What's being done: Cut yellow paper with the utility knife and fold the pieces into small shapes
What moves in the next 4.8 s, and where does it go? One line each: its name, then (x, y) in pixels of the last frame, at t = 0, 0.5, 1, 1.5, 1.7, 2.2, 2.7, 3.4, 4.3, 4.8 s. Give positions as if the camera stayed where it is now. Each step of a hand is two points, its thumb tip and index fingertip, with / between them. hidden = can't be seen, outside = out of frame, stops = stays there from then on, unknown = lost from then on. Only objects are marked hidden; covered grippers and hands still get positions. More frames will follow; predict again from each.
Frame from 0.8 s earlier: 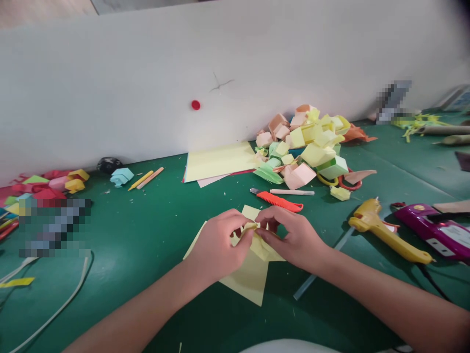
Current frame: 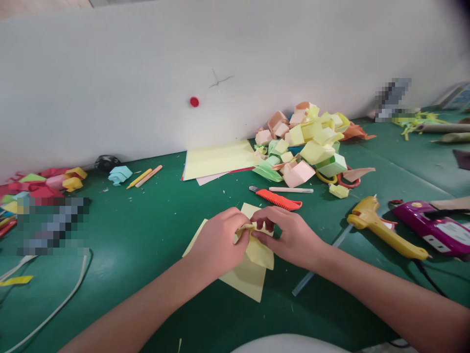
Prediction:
small folded yellow paper piece: (255, 242) (252, 237) (252, 238) (252, 235) (255, 237) (253, 235) (254, 237) (256, 231) (256, 238) (254, 247)
left hand: (244, 229)/(250, 233) (247, 228)/(252, 229) (247, 227)/(251, 232) (248, 224)/(244, 235) (247, 223)/(235, 234) (249, 227)/(248, 235) (245, 226)/(245, 235) (245, 223)/(246, 226) (251, 228)/(249, 226) (245, 234)/(247, 235)
right hand: (257, 232)/(254, 226) (259, 227)/(261, 234) (257, 229)/(262, 236) (260, 227)/(264, 232) (260, 226)/(263, 232) (258, 224)/(260, 231) (258, 227)/(258, 230) (261, 224)/(267, 226) (260, 230)/(263, 231) (258, 236)/(255, 237)

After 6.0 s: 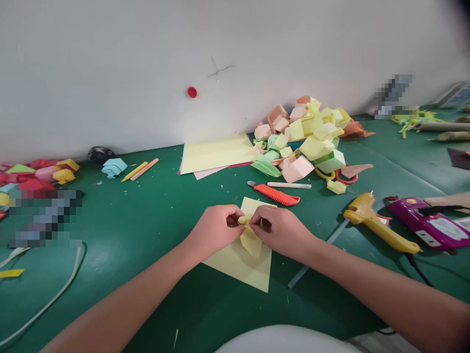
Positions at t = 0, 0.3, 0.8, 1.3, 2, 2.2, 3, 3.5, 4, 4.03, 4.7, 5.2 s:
small folded yellow paper piece: (250, 236) (251, 239) (251, 237) (249, 232) (252, 240) (253, 242) (252, 232) (255, 236) (259, 241) (260, 241) (260, 247) (252, 240)
left hand: (242, 227)/(245, 225) (245, 224)/(249, 227) (243, 222)/(250, 219) (244, 219)/(248, 221) (245, 225)/(250, 229) (248, 228)/(250, 227) (247, 216)/(251, 217) (251, 226)/(259, 226) (251, 225)/(262, 224) (251, 225)/(262, 223) (249, 232)/(259, 235) (242, 226)/(245, 224)
right hand: (257, 227)/(255, 228) (256, 227)/(258, 228) (255, 226)/(257, 227) (251, 224)/(259, 225) (260, 228)/(256, 228) (260, 230)/(254, 230) (256, 217)/(247, 217) (259, 226)/(254, 223) (258, 226)/(259, 228) (257, 225)/(258, 228) (257, 232)/(256, 234) (251, 234)/(248, 227)

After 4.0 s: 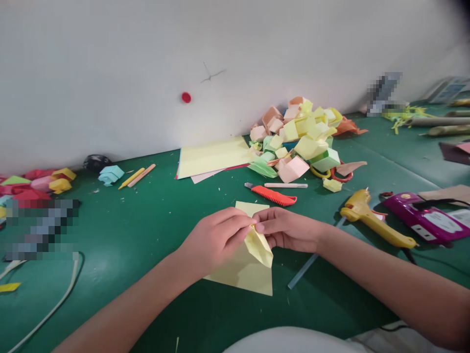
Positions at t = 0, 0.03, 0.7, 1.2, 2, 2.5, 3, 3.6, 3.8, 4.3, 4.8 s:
small folded yellow paper piece: (256, 243) (257, 243) (258, 249) (250, 242) (254, 238) (255, 238) (252, 240) (251, 238) stops
left hand: (248, 227)/(259, 226) (248, 228)/(259, 225) (247, 234)/(256, 237) (239, 228)/(243, 226) (243, 228)/(250, 226) (246, 227)/(252, 226) (241, 227)/(246, 227) (242, 228)/(243, 232) (243, 228)/(244, 227) (244, 227)/(245, 223) (243, 221)/(248, 221)
right hand: (254, 228)/(256, 230) (254, 227)/(255, 230) (253, 234)/(254, 236) (249, 237)/(246, 230) (257, 231)/(252, 232) (252, 228)/(257, 234) (253, 234)/(254, 236) (254, 232)/(253, 232) (256, 230)/(257, 232) (256, 226)/(257, 228) (254, 225)/(259, 228)

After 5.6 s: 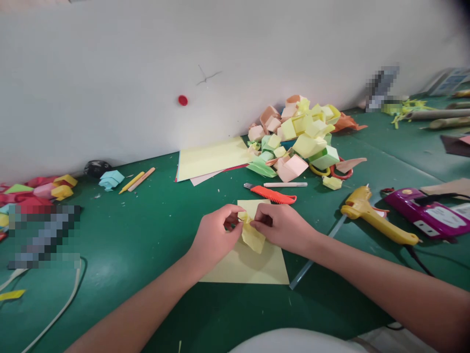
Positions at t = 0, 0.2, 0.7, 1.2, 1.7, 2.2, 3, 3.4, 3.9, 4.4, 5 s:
small folded yellow paper piece: (251, 232) (250, 227) (253, 232) (253, 233) (248, 225) (249, 224) (247, 251) (243, 219) (245, 229) (247, 230) (251, 231)
left hand: (240, 223)/(245, 214) (238, 222)/(242, 212) (243, 224)/(248, 216) (247, 225)/(245, 217) (242, 217)/(242, 215) (244, 220)/(242, 212) (247, 243)/(245, 215) (235, 219)/(232, 221) (237, 212)/(237, 218) (239, 213)/(237, 222) (242, 222)/(243, 229)
right hand: (254, 224)/(261, 227) (254, 221)/(261, 224) (257, 226)/(261, 226) (258, 225)/(263, 227) (253, 216)/(265, 221) (256, 219)/(267, 223) (252, 236)/(251, 234) (255, 213)/(258, 218) (253, 221)/(249, 222) (254, 221)/(247, 222) (251, 220)/(252, 219)

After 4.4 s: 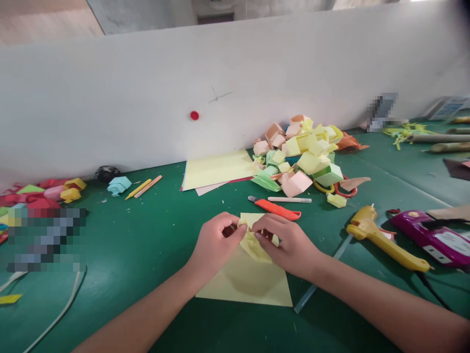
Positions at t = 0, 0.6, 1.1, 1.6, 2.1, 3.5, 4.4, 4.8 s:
small folded yellow paper piece: (253, 244) (256, 246) (255, 245) (256, 236) (255, 228) (254, 233) (252, 238) (256, 235)
left hand: (245, 226)/(243, 235) (247, 236)/(248, 243) (246, 231)/(253, 235) (250, 231)/(256, 226) (250, 226)/(243, 241) (248, 231)/(239, 242) (250, 234)/(248, 241) (251, 233)/(246, 241)

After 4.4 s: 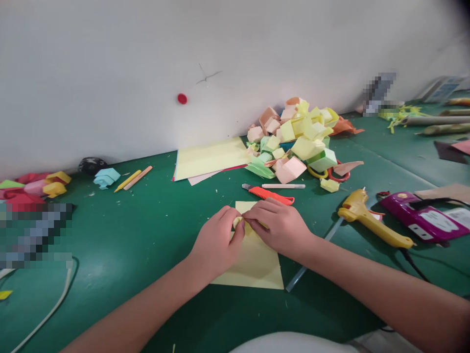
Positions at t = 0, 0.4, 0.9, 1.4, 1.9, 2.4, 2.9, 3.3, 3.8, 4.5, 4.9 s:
small folded yellow paper piece: (245, 226) (248, 222) (247, 218) (249, 217) (247, 220) (249, 225) (253, 233) (256, 241) (254, 239) (251, 233) (249, 227)
left hand: (242, 221)/(240, 229) (243, 221)/(238, 229) (246, 222)/(238, 228) (242, 222)/(238, 225) (237, 223)/(238, 224) (243, 227)/(243, 212) (242, 223)/(227, 234) (245, 228)/(242, 235) (244, 224)/(235, 233) (242, 225)/(244, 227) (237, 226)/(244, 225)
right hand: (251, 217)/(244, 220) (251, 217)/(246, 220) (250, 215)/(247, 217) (246, 220)/(244, 214) (244, 224)/(240, 216) (252, 224)/(247, 225) (248, 222)/(254, 224) (250, 232)/(260, 229) (248, 230)/(256, 229) (254, 226)/(249, 228) (252, 224)/(246, 223)

